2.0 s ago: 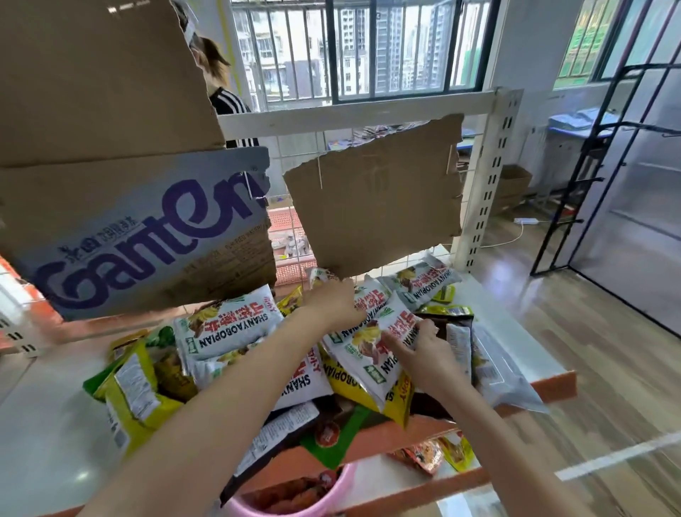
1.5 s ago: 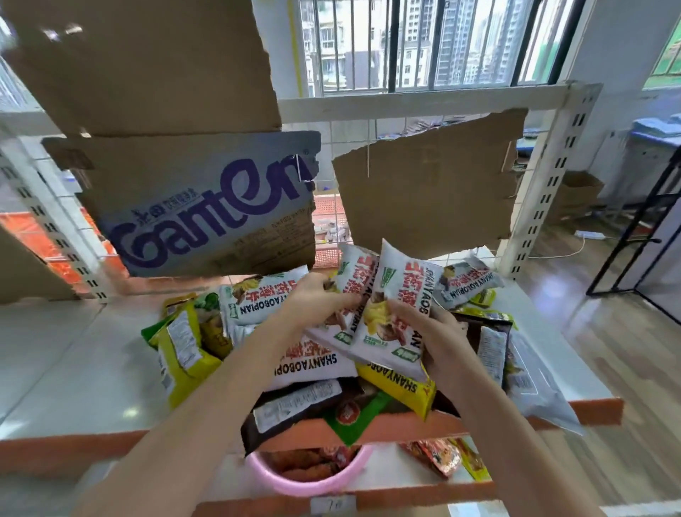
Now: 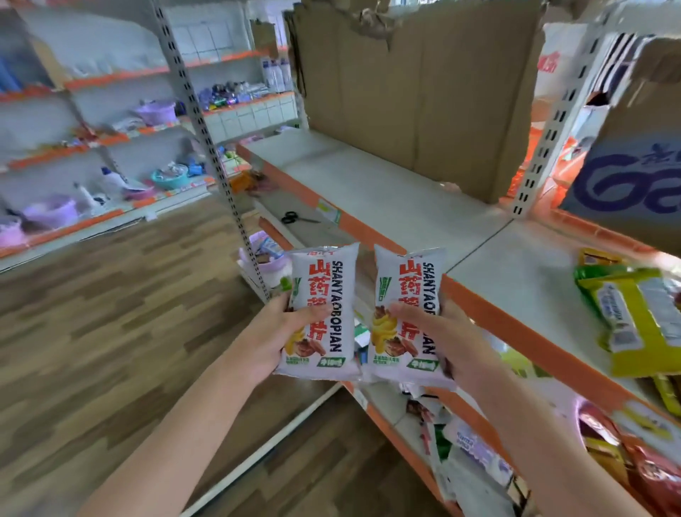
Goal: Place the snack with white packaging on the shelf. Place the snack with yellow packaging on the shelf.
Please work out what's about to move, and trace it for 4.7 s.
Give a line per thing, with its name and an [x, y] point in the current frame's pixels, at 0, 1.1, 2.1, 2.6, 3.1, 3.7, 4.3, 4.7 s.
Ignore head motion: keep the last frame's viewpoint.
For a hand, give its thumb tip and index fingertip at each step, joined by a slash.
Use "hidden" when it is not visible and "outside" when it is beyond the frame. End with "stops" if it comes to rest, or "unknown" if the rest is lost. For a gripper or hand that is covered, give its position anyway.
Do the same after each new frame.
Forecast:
white snack bag: [321, 312] [206, 184] [228, 141] [272, 133] [291, 135] [299, 140] [293, 134] [293, 134]
white snack bag: [408, 316] [246, 176] [263, 142] [292, 135] [299, 135] [308, 140] stops
left hand: [334, 314]/[333, 297] [206, 176]/[214, 175] [228, 132]/[233, 136] [273, 129]/[277, 131] [291, 130]/[295, 131] [301, 133]/[295, 133] [292, 139]/[298, 137] [287, 162]/[295, 160]
right hand: [387, 310]/[392, 295] [231, 175]/[242, 165] [252, 137]/[266, 138] [284, 130]/[296, 135] [290, 134]/[303, 134] [306, 133]/[321, 136] [294, 157]/[299, 156] [288, 182]/[293, 182]

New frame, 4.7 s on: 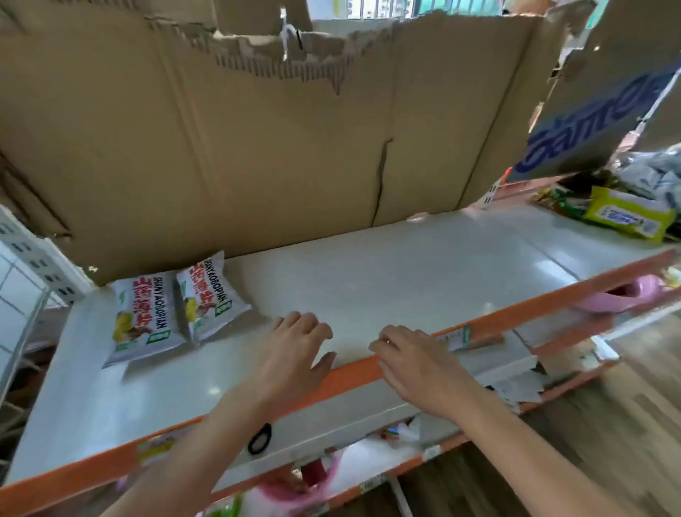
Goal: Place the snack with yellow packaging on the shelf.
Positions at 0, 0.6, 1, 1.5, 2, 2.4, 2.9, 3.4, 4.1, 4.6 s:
left hand: [334, 355]/[329, 339] [649, 427]/[637, 402] outside outside outside outside outside outside outside outside
right hand: [389, 376]/[384, 367] outside/[656, 415] outside outside outside outside outside outside outside outside

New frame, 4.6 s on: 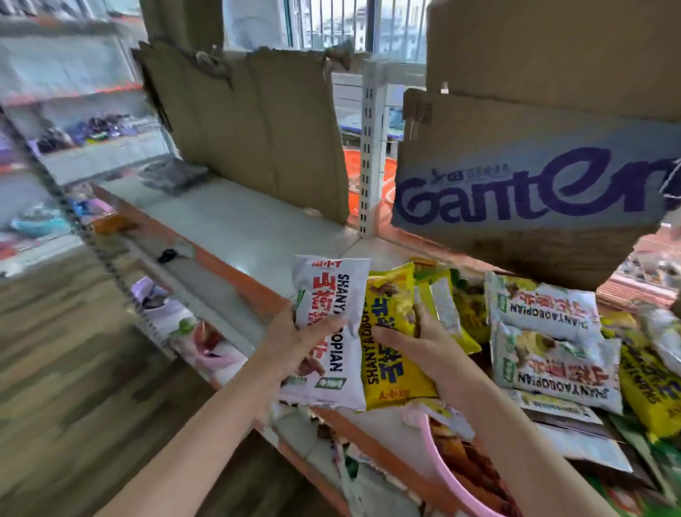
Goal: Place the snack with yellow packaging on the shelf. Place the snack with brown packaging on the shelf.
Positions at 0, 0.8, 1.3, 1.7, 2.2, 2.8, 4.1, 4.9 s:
white snack bag: [327, 330] outside outside [24, 241] [124, 200] [132, 177] stops
yellow snack bag: [395, 336] [8, 325] [35, 250] [94, 220] [155, 197] [151, 185] stops
left hand: [350, 316]/[339, 311] outside outside [28, 226]/[18, 225] [127, 177]/[134, 187] [132, 166]/[131, 163] [168, 229]/[178, 220] [249, 322]/[262, 326]
right hand: [370, 331]/[384, 307] [33, 305]/[50, 313] [8, 258]/[26, 252] [86, 212]/[94, 202] [135, 194]/[157, 187] [144, 180]/[162, 178] [178, 233]/[190, 236] [248, 359]/[276, 354]

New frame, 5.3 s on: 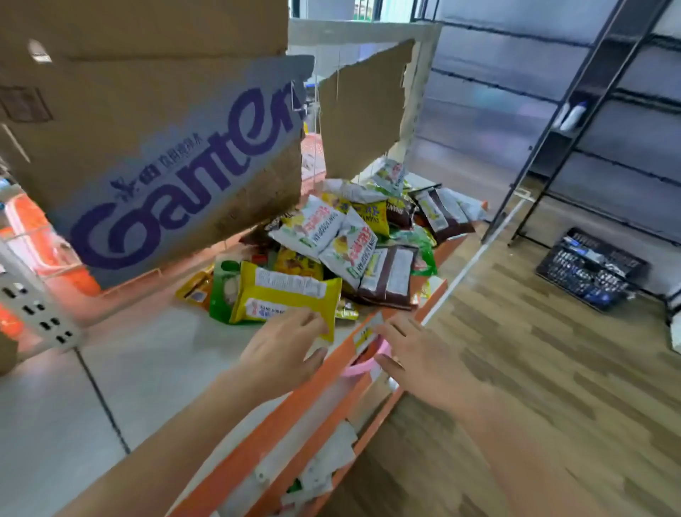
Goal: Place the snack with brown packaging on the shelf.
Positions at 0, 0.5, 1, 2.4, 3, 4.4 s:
white snack bag: [350, 248] [350, 248] [358, 242] [302, 267] [210, 488] hidden
brown snack bag: [388, 274] [388, 274] [388, 272] [363, 232] [260, 375] hidden
left hand: [328, 345]/[323, 338] [300, 278]/[294, 271] [358, 239]/[344, 228] [329, 256]/[300, 250] [247, 403]/[167, 452] unknown
right hand: [375, 351]/[374, 331] [358, 262]/[365, 244] [388, 252]/[390, 239] [352, 242]/[345, 236] [246, 394]/[210, 377] unknown

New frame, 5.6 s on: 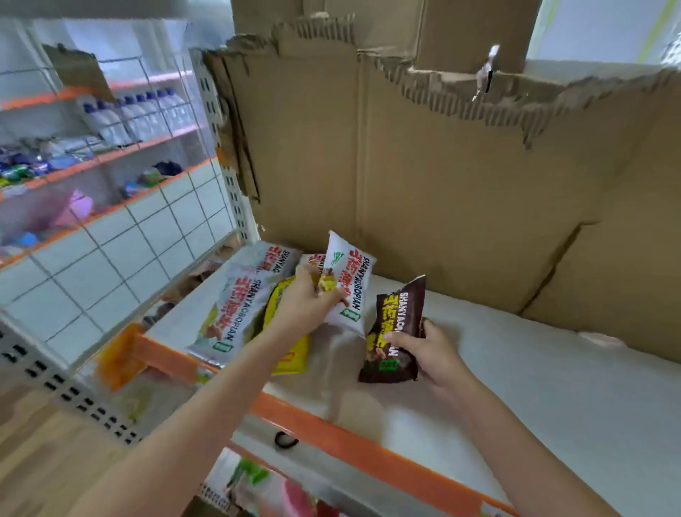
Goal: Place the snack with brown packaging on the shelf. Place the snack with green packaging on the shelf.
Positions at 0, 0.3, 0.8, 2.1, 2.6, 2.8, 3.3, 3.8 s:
brown snack bag: [394, 333] [389, 315] [383, 308] hidden hidden hidden hidden hidden
left hand: [344, 287]/[325, 274] [331, 304]/[337, 266] [337, 322]/[335, 328] outside outside outside outside unknown
right hand: [383, 340]/[390, 326] [369, 326]/[392, 309] [376, 316]/[401, 301] outside outside outside outside outside

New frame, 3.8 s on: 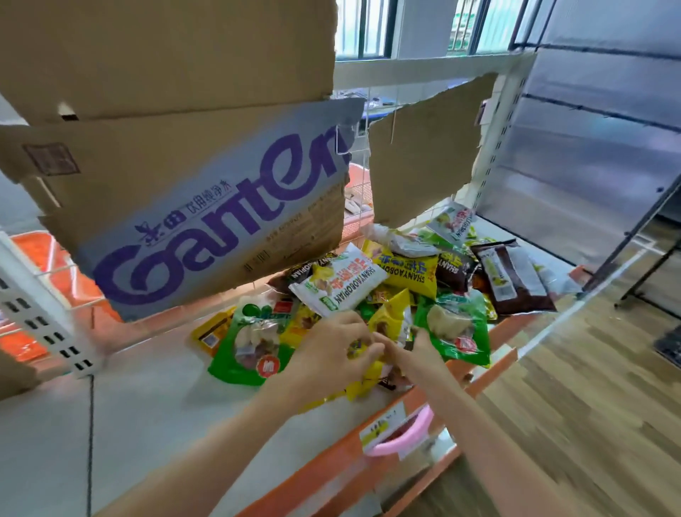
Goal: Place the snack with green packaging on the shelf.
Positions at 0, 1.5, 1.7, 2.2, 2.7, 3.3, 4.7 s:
white snack bag: [338, 281] [209, 441] outside outside hidden hidden hidden
yellow snack bag: [378, 341] [320, 436] [211, 480] outside hidden hidden outside
left hand: [385, 346]/[376, 343] [223, 450]/[221, 442] outside outside unknown
right hand: [368, 333]/[396, 332] [314, 370]/[286, 411] [259, 384]/[207, 452] outside unknown

